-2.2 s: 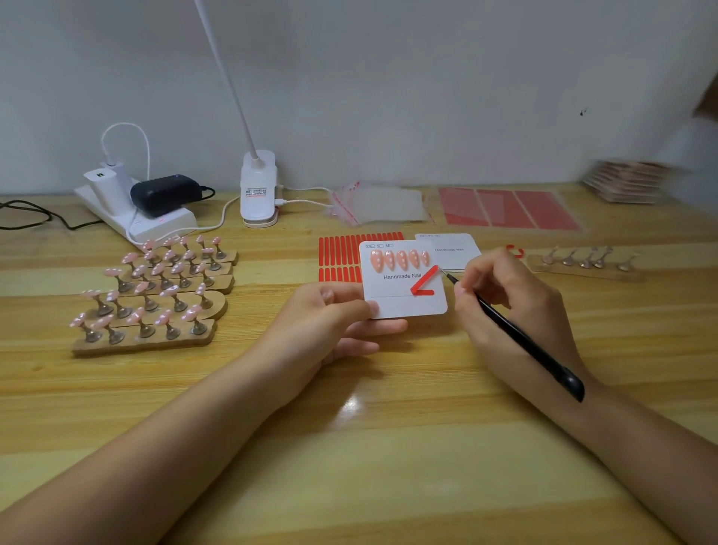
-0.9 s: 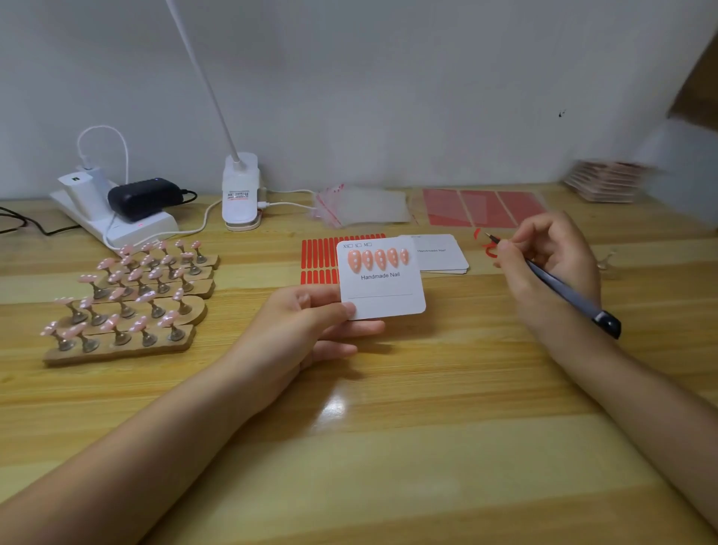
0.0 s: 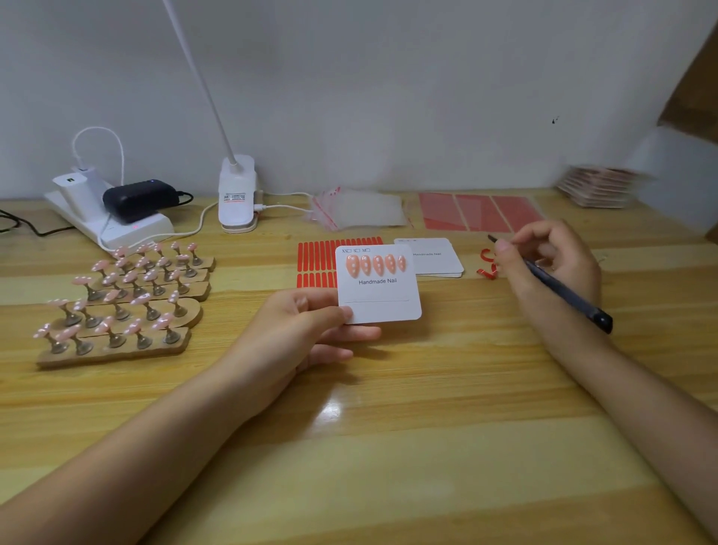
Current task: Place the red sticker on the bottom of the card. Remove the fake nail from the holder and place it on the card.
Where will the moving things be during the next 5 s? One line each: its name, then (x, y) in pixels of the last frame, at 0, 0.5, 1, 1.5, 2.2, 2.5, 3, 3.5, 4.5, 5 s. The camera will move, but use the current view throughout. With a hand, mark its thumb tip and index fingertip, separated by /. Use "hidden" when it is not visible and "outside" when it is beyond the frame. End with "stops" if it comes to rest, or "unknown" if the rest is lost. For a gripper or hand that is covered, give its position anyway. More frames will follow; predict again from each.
white nail display card: (378, 283) (378, 277) (381, 286) (372, 305) (361, 316) stops
black tweezers: (552, 284) (509, 307) (481, 313) (455, 323) (445, 334) (392, 341) (225, 341) (240, 329) (448, 283) (444, 289)
wooden nail holder with five stands: (113, 349) (113, 349) (113, 349) (113, 349) (113, 349) (113, 349) (120, 348) (144, 346) (360, 273) (359, 283)
pink fake nail: (43, 331) (43, 331) (43, 331) (43, 331) (43, 331) (43, 331) (47, 331) (147, 300) (316, 249) (317, 262)
pink fake nail: (70, 331) (70, 331) (70, 331) (70, 331) (70, 331) (70, 331) (74, 328) (95, 334) (336, 253) (337, 264)
left hand: (357, 310)/(372, 294) (354, 310)/(374, 297) (350, 301)/(351, 247) (290, 307)/(301, 311) (182, 295)/(186, 242) (8, 400)/(12, 315) (41, 371)/(32, 352) (95, 369)/(56, 362) (314, 272)/(304, 267) (316, 282)/(306, 280)
right hand: (494, 236)/(511, 242) (446, 252)/(438, 279) (417, 298)/(436, 284) (411, 306)/(419, 302) (395, 290)/(409, 300) (327, 294)/(320, 308) (169, 354)/(191, 330) (189, 339)/(206, 317) (397, 283)/(428, 274) (396, 289)/(424, 280)

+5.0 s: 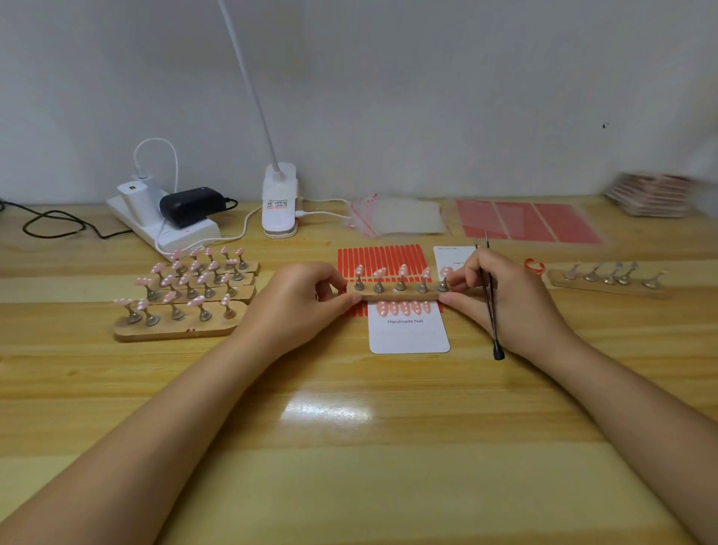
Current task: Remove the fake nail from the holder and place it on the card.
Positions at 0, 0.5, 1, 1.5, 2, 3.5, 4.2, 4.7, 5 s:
black tweezers: (490, 300) (485, 296) (484, 296) (494, 291) (487, 289) (436, 278) (427, 266) (429, 274) (450, 253)
pink fake nail: (359, 270) (359, 269) (359, 270) (358, 271) (358, 270) (356, 271) (358, 268) (372, 248) (372, 229)
left hand: (358, 290)/(348, 287) (366, 280)/(349, 273) (366, 274)/(363, 277) (359, 275)/(365, 270) (364, 277)/(363, 278) (361, 278)/(363, 274) (361, 278)/(362, 272) (361, 279)/(362, 271) (360, 278)/(362, 277)
right hand: (438, 298)/(469, 291) (437, 292)/(463, 286) (438, 292)/(457, 283) (459, 289)/(457, 276) (427, 240)/(403, 222) (378, 265)/(380, 270) (371, 254)/(375, 261) (384, 251)/(383, 254) (393, 223)/(406, 228)

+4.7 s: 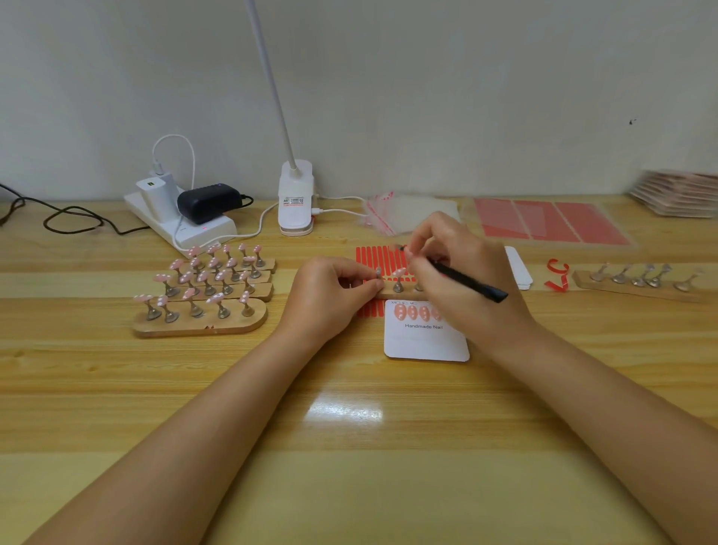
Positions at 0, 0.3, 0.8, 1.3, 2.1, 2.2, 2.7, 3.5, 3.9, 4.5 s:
black tweezers: (454, 274) (479, 253) (507, 254) (588, 346) (574, 380) (569, 380) (554, 388) (542, 384) (547, 394) (548, 409)
pink fake nail: (396, 247) (396, 228) (413, 222) (462, 300) (452, 332) (451, 333) (446, 336) (439, 337) (441, 343) (443, 346)
left hand: (381, 278)/(382, 270) (380, 278)/(382, 277) (396, 315)/(408, 307) (407, 364)/(418, 338) (403, 357)/(406, 329) stops
right hand: (407, 250)/(408, 253) (418, 221)/(432, 226) (440, 217)/(455, 216) (491, 314)/(506, 312) (488, 354)/(491, 347) (486, 355)/(485, 349) (484, 346)/(476, 356) (458, 345)/(455, 354) (462, 362)/(460, 368) (480, 363)/(485, 376)

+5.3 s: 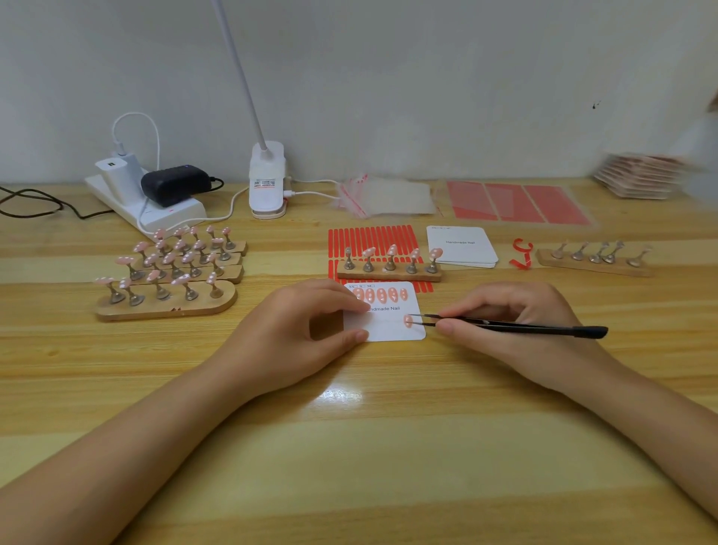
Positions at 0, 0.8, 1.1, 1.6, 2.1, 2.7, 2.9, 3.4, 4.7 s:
black tweezers: (510, 327) (510, 335) (508, 336) (511, 339) (520, 327) (468, 263) (450, 280) (456, 276) (444, 286)
left hand: (367, 332)/(372, 306) (367, 330)/(371, 301) (368, 324)/(372, 301) (351, 281)/(349, 260) (372, 265)/(364, 232) (357, 254)/(361, 247) (357, 255)/(358, 257) (383, 266)/(370, 267) (374, 268)/(369, 269)
right hand: (435, 328)/(433, 318) (436, 330)/(430, 328) (435, 330)/(432, 327) (431, 332)/(429, 326) (443, 315)/(440, 310) (398, 241)/(405, 224) (379, 260)/(389, 240) (393, 249)/(395, 248) (382, 268)/(381, 263)

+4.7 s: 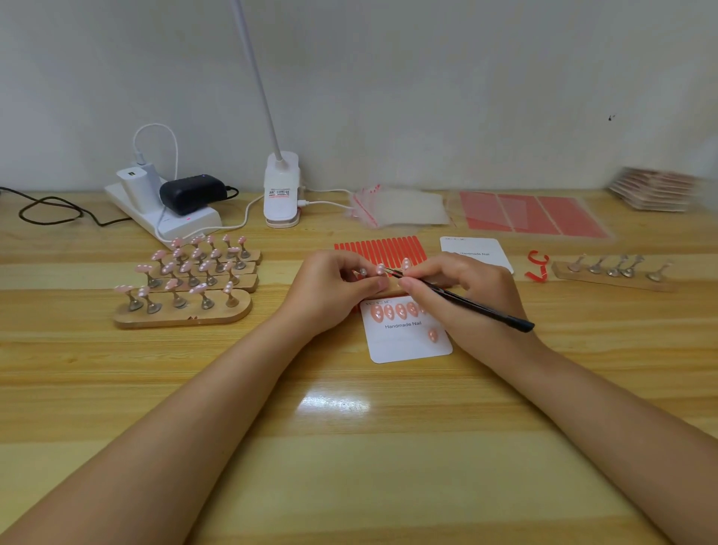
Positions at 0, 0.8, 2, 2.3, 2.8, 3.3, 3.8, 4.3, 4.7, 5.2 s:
black tweezers: (461, 300) (463, 297) (483, 277) (486, 274) (492, 279) (539, 316) (524, 365) (525, 377) (525, 383) (527, 384)
pink fake nail: (381, 270) (381, 268) (398, 251) (400, 251) (400, 250) (429, 283) (422, 331) stops
left hand: (388, 279)/(383, 280) (388, 280)/(383, 281) (391, 280)/(386, 253) (390, 297)/(393, 278) (406, 356)/(404, 321) (391, 341)/(400, 315) stops
right hand: (398, 281)/(398, 276) (396, 279)/(395, 277) (423, 247)/(423, 254) (426, 248)/(429, 255) (430, 252)/(433, 258) (457, 293)/(461, 298) (448, 336)/(442, 334) (452, 348)/(445, 343) (454, 349)/(446, 347) (454, 351)/(451, 350)

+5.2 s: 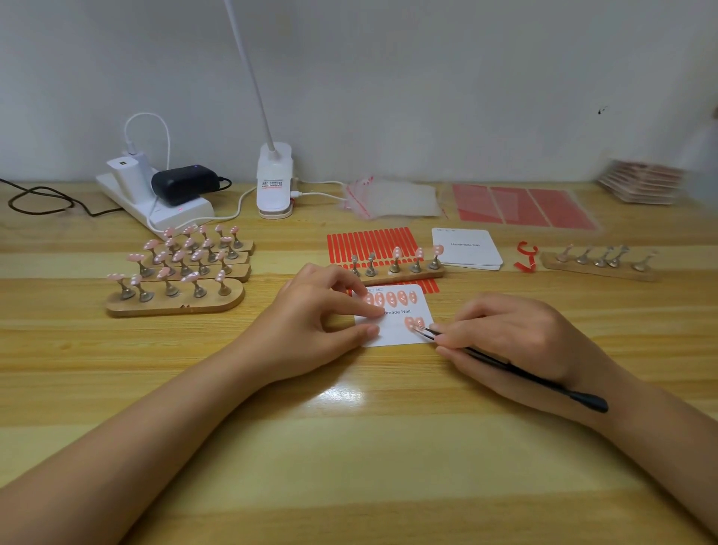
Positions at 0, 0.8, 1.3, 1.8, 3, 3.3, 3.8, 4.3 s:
black tweezers: (512, 367) (517, 345) (512, 350) (512, 351) (532, 309) (500, 280) (470, 292) (479, 282)
left hand: (380, 327)/(391, 305) (378, 326)/(389, 306) (379, 326)/(387, 307) (375, 273)/(362, 229) (410, 261)/(400, 260) stops
right hand: (442, 336)/(439, 336) (439, 328)/(439, 325) (439, 332)/(435, 337) (440, 334)/(437, 341) (456, 288)/(460, 291) (431, 255)/(437, 243) (417, 269)/(413, 263) (417, 263)/(416, 257)

